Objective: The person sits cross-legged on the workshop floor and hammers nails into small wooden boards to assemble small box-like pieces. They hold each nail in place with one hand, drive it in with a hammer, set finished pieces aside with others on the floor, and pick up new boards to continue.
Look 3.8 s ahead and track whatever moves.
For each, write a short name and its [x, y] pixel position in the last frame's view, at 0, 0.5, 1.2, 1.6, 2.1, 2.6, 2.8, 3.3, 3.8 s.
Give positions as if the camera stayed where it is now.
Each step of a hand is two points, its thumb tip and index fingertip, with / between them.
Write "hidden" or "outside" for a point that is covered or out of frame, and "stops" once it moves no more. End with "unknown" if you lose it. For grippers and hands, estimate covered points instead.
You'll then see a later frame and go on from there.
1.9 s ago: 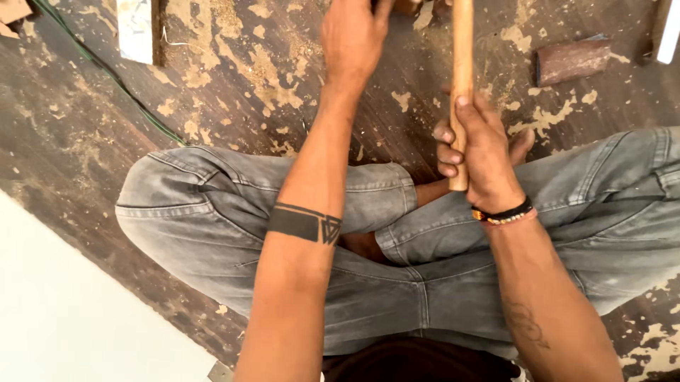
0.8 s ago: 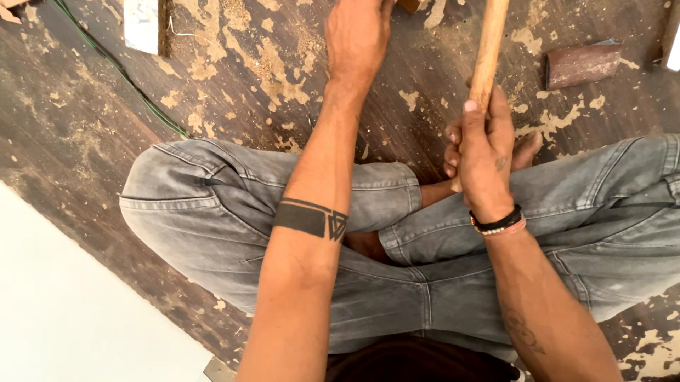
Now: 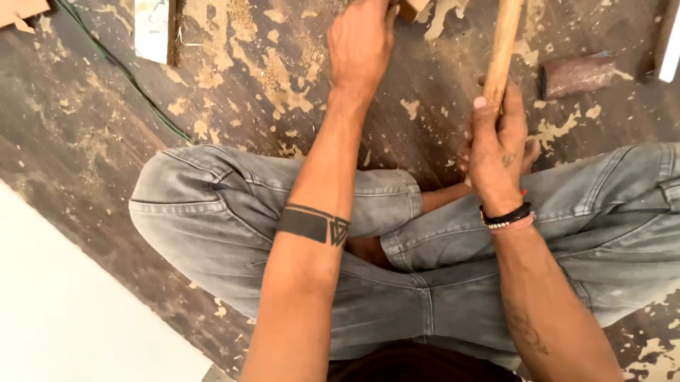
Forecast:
wooden-handled hammer: [499, 66] [513, 52] [542, 39] [513, 60] [530, 64] [504, 78] [520, 74] [523, 74] [526, 71]
long dark nail: hidden hidden hidden hidden outside outside outside [389, 3] [390, 4]
small wooden box with marbled and orange sides: [415, 5] [415, 5] outside outside outside outside outside stops
left hand: [394, 8]/[387, 6] [395, 7]/[389, 4] outside outside outside outside outside [383, 8]/[380, 8] [384, 8]/[383, 12]
right hand: [482, 103]/[482, 88] [484, 110]/[497, 85] [525, 52]/[519, 49] [510, 97]/[504, 111] [515, 94]/[511, 89] [494, 110]/[489, 109] [504, 105]/[500, 107] [510, 103]/[504, 105] [510, 105]/[506, 95]

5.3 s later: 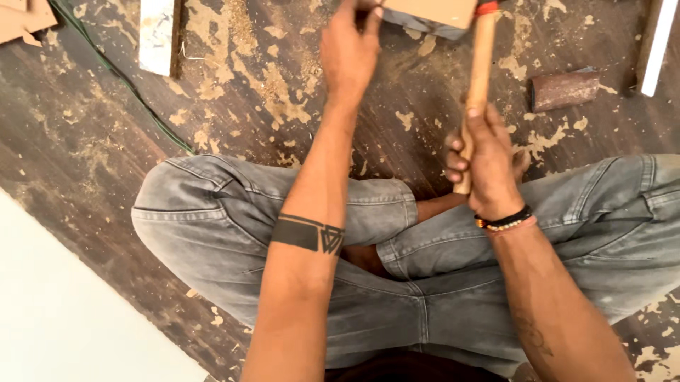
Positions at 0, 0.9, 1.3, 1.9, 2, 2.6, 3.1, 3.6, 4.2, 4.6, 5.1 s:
wooden-handled hammer: [479, 76] [500, 76] [491, 75] [446, 70] [464, 74] [490, 78] [462, 89] [467, 81] [537, 62] [475, 63] [480, 66]
small wooden box with marbled and orange sides: [427, 11] [426, 25] [426, 25] [426, 25] [426, 25] [427, 19] [395, 15] [399, 5] stops
left hand: [383, 10]/[380, 3] [383, 17]/[378, 15] [386, 17]/[378, 20] [390, 18]/[378, 22] [390, 18]/[377, 23] [393, 12]/[380, 3] [381, 15]/[377, 15] stops
right hand: [477, 111]/[465, 102] [482, 112]/[498, 86] [473, 113]/[484, 87] [451, 115]/[465, 87] [461, 111]/[471, 85] [474, 107]/[464, 99] [452, 116]/[447, 110] [457, 116]/[455, 102] [469, 110]/[497, 71] [464, 101]/[469, 81] [468, 99]/[463, 87]

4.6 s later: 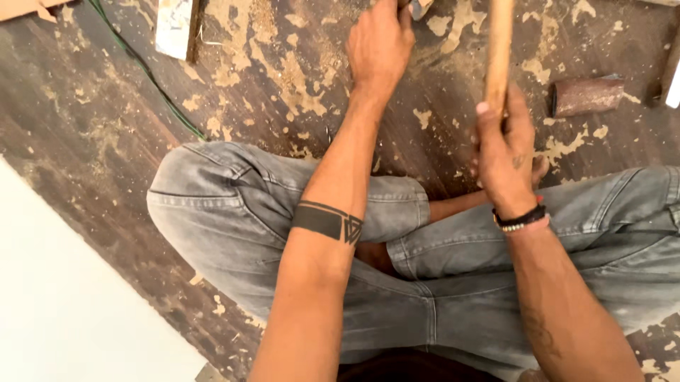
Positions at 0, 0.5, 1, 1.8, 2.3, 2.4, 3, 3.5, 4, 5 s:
wooden-handled hammer: [497, 64] [502, 68] [474, 85] [484, 75] [477, 81] [476, 81] [455, 86] [517, 89] [501, 81] [539, 64]
long dark nail: [405, 0] [405, 0] hidden hidden hidden hidden hidden hidden outside [418, 23]
small wooden box with marbled and orange sides: [422, 5] [422, 5] outside [288, 70] outside stops
left hand: [404, 12]/[399, 8] [400, 10]/[396, 6] outside [297, 4]/outside outside outside outside outside outside [410, 27]/[407, 26]
right hand: [483, 103]/[488, 82] [487, 101]/[481, 88] [467, 108]/[461, 112] [474, 94]/[466, 92] [467, 101]/[459, 98] [465, 103]/[459, 102] [441, 108]/[436, 110] [501, 100]/[489, 97] [486, 101]/[477, 102] [512, 94]/[510, 81]

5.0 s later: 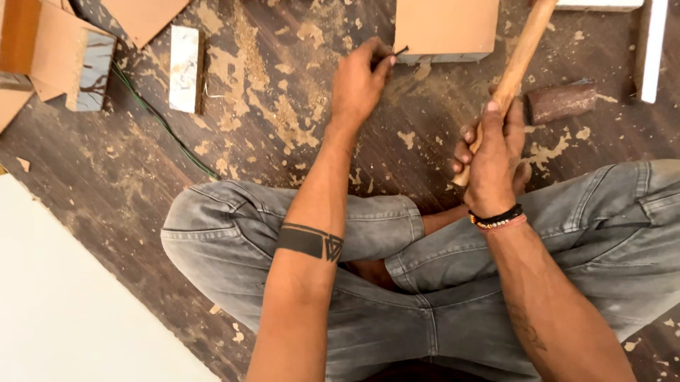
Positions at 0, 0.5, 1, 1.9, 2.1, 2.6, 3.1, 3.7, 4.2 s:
wooden-handled hammer: [512, 76] [487, 87] [470, 91] [552, 93] [445, 102] [518, 92] [440, 112] [466, 106] [464, 100]
long dark nail: [397, 53] [402, 49] [406, 46] hidden hidden hidden [375, 31] [378, 38] hidden
small wooden box with grey marbled sides: [445, 21] [445, 21] [445, 21] [445, 21] [445, 21] [445, 21] [390, 34] [392, 40] [391, 46]
left hand: [391, 57]/[388, 57] [394, 54]/[392, 52] [399, 52]/[395, 48] [397, 53]/[389, 49] [396, 52]/[386, 48] [398, 47]/[394, 45] [372, 38]/[366, 34] [375, 43]/[371, 40] [376, 43]/[368, 47]
right hand: [491, 106]/[489, 95] [472, 125]/[486, 96] [464, 136]/[482, 104] [484, 149]/[497, 127] [451, 148]/[467, 131] [498, 123]/[493, 115] [445, 142]/[435, 144] [461, 134]/[449, 133] [452, 136]/[451, 125]

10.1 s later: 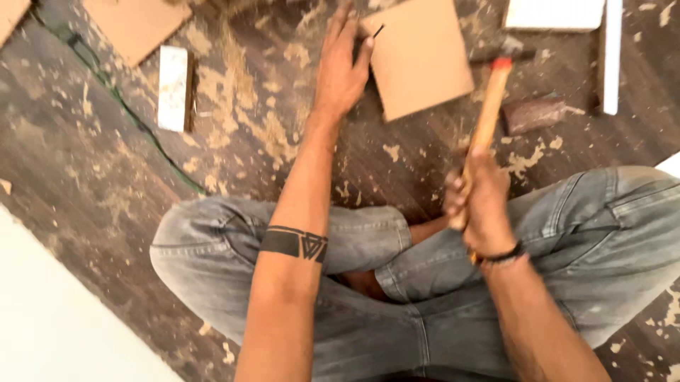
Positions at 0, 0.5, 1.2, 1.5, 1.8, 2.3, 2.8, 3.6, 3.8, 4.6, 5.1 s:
wooden-handled hammer: [486, 127] [458, 135] [468, 75] [469, 110] [462, 94] [462, 114] [437, 120] [510, 112] [501, 108] [587, 153] [466, 103]
long dark nail: [376, 33] [371, 50] [366, 71] [381, 78] [385, 80] [391, 73] [393, 71] [395, 68] [396, 67] stops
small wooden box with grey marbled sides: [418, 57] [399, 57] [407, 27] stops
left hand: [368, 40]/[363, 32] [339, 53]/[332, 51] [370, 77]/[368, 75] [378, 88]/[377, 85] [381, 86]/[379, 82] [386, 76]/[383, 70] [390, 75]/[389, 69] [391, 72]/[391, 67] stops
right hand: [478, 152]/[461, 156] [456, 147]/[443, 153] [461, 89]/[447, 93] [456, 120]/[449, 125] [448, 115]/[443, 121] [449, 140]/[442, 131] [436, 154]/[448, 135] [468, 178]/[480, 148] [474, 174]/[486, 145] [484, 183]/[494, 158] [455, 149]/[453, 144]

